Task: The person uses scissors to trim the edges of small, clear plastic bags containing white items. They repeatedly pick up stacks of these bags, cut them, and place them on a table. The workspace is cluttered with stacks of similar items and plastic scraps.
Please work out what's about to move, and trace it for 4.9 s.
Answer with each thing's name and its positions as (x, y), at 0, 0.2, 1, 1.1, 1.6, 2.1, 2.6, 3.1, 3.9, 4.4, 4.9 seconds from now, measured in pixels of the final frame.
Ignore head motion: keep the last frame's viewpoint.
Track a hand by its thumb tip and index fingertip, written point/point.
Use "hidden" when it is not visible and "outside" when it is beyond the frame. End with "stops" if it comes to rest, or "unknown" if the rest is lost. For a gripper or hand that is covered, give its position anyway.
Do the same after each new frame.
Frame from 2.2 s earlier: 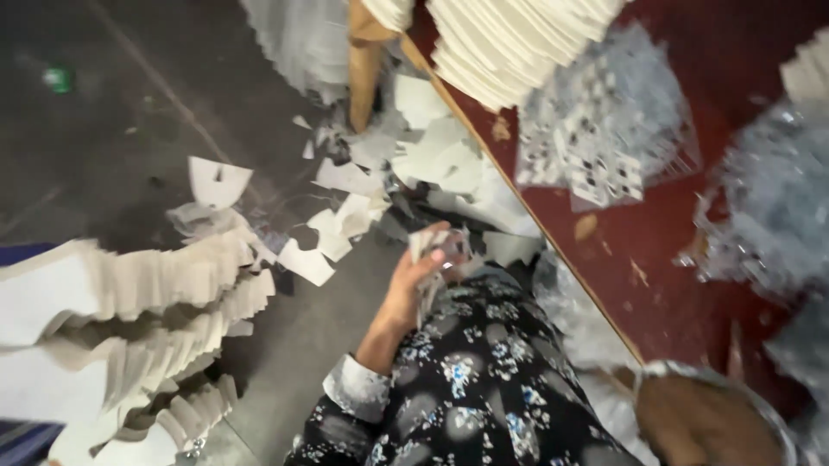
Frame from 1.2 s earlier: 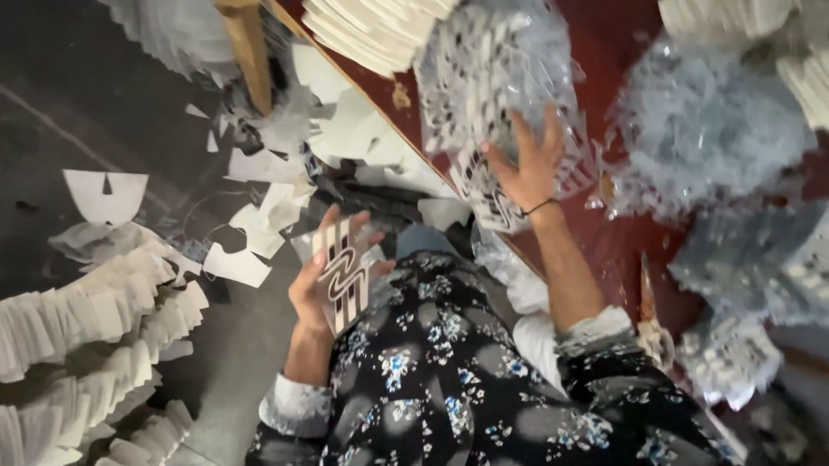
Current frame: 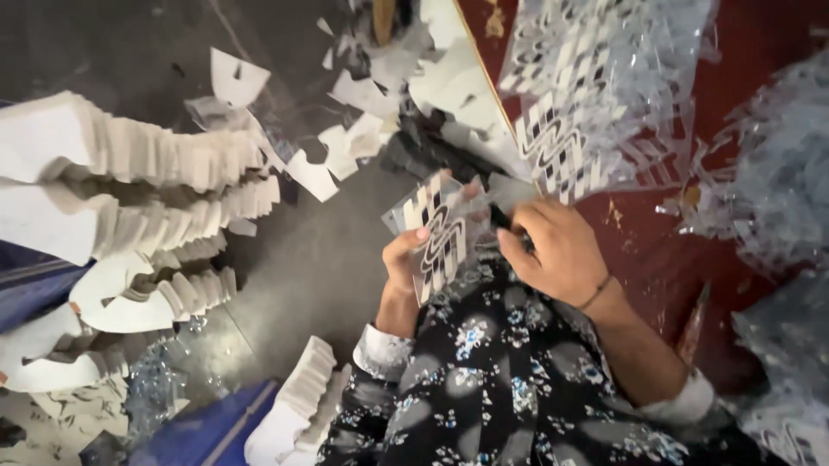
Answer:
small stack of printed clear plastic sheets: (438, 237) (444, 252) (460, 269) (460, 266) (440, 260) (440, 238) (441, 243) (457, 263) (447, 229) (444, 235) (438, 249)
left hand: (416, 235)/(451, 177) (430, 255)/(458, 193) (435, 255)/(482, 196) (435, 256)/(482, 197) (425, 246)/(444, 188) (433, 226)/(435, 164) (408, 246)/(431, 170) (432, 249)/(464, 180) (442, 229)/(440, 162) (428, 232)/(431, 164) (419, 250)/(444, 168)
right hand: (502, 237)/(515, 225) (509, 248)/(523, 222) (477, 242)/(488, 214) (473, 271)/(491, 198) (536, 175)/(554, 155) (486, 241)/(489, 231) (563, 190)/(575, 169) (460, 310)/(437, 233) (476, 250)/(479, 227) (512, 243)/(505, 229) (501, 233)/(490, 222)

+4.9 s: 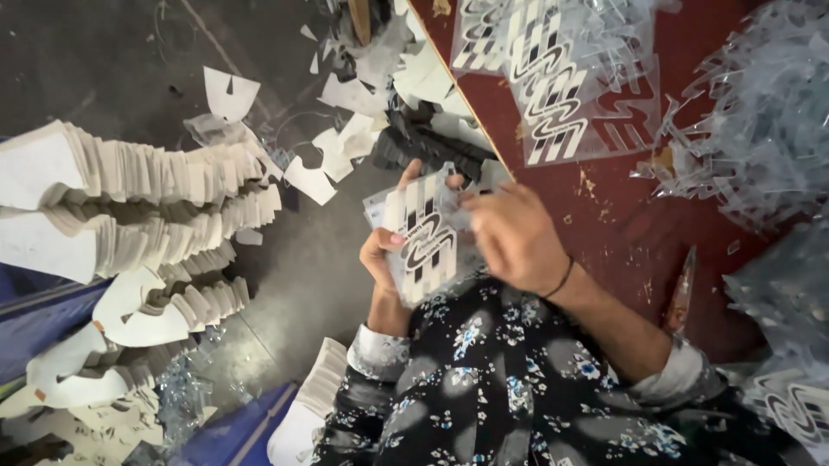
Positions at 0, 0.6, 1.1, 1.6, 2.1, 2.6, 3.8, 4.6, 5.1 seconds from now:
small stack of printed clear plastic sheets: (422, 239) (429, 251) (439, 240) (485, 254) (575, 226) (577, 224) (608, 200) (597, 246) (690, 189)
scissors with cloth-wrapped handles: (680, 298) (680, 298) (680, 298) (680, 298) (680, 298) (664, 336) (647, 320) (599, 276) (681, 331)
left hand: (398, 240)/(422, 160) (399, 249)/(429, 180) (423, 227)/(425, 173) (472, 271)/(491, 167) (527, 234)/(556, 211) (539, 215)/(545, 204) (546, 196)/(544, 191) (545, 222)/(565, 215) (636, 172)/(636, 146)
right hand: (485, 221)/(474, 211) (462, 234)/(465, 170) (590, 176)/(586, 169) (505, 237)/(504, 202) (581, 238)/(581, 227) (619, 356)/(648, 355) (586, 409)/(583, 272) (533, 303)/(539, 275) (596, 408)/(583, 281)

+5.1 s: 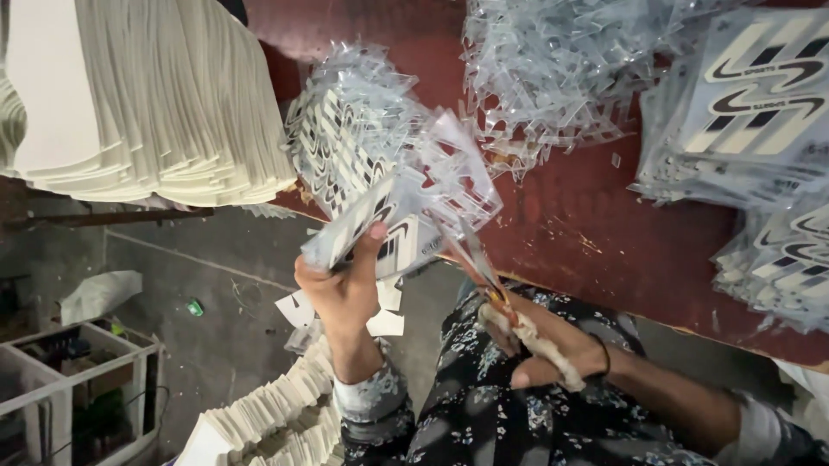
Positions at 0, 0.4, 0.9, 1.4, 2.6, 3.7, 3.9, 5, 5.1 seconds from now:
small stack of printed clear plastic sheets: (382, 227) (428, 248) (441, 247) (433, 230) (446, 175) (758, 109) (763, 81) stops
scissors with cloth-wrapped handles: (492, 291) (500, 267) (518, 275) (508, 245) (522, 261) (594, 274) (638, 275) (638, 286) (646, 288)
clear plastic offcuts: (460, 168) (525, 197) (539, 201) (523, 187) (559, 164) (559, 164) (482, 191) (451, 150) (455, 115)
left hand: (379, 229)/(367, 217) (425, 247)/(420, 242) (436, 242)/(431, 234) (422, 227)/(416, 214) (435, 175)/(421, 159) (743, 90)/(689, 66) (526, 139)/(490, 121) (567, 166)/(502, 115) (564, 137)/(511, 83)
right hand: (515, 387)/(473, 289) (489, 356)/(475, 284) (493, 350)/(489, 269) (508, 310)/(506, 284) (503, 307)/(487, 260) (564, 303)/(605, 294) (634, 319)/(667, 310) (645, 336)/(685, 307) (654, 341)/(690, 317)

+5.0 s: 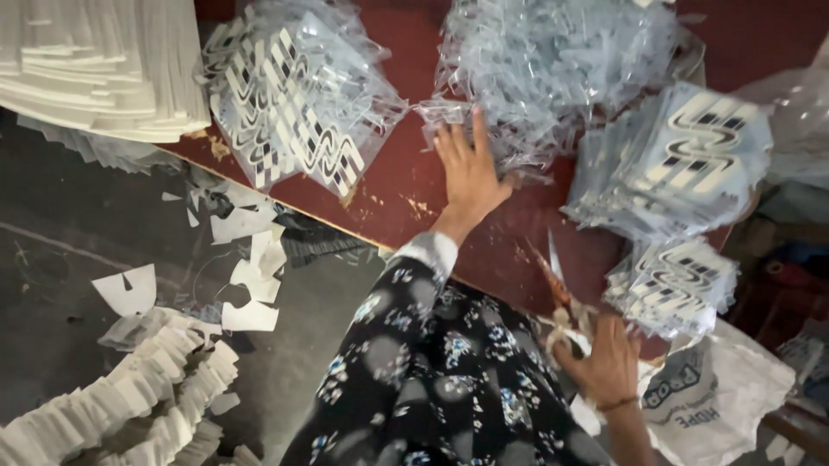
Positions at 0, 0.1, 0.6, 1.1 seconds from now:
scissors with cloth-wrapped handles: (561, 298) (563, 300) (573, 265) (521, 269)
loose pile of untrimmed printed plastic sheets: (298, 97) (298, 97) (298, 97) (282, 92)
clear plastic offcuts: (473, 129) (477, 92) (420, 73) hidden
left hand: (520, 176)/(474, 108) (520, 147)/(487, 78) (483, 134)/(490, 85) (329, 287)/(311, 271)
right hand: (556, 342)/(590, 319) (559, 347)/(589, 328) (566, 294)/(588, 276) (272, 132)/(240, 65)

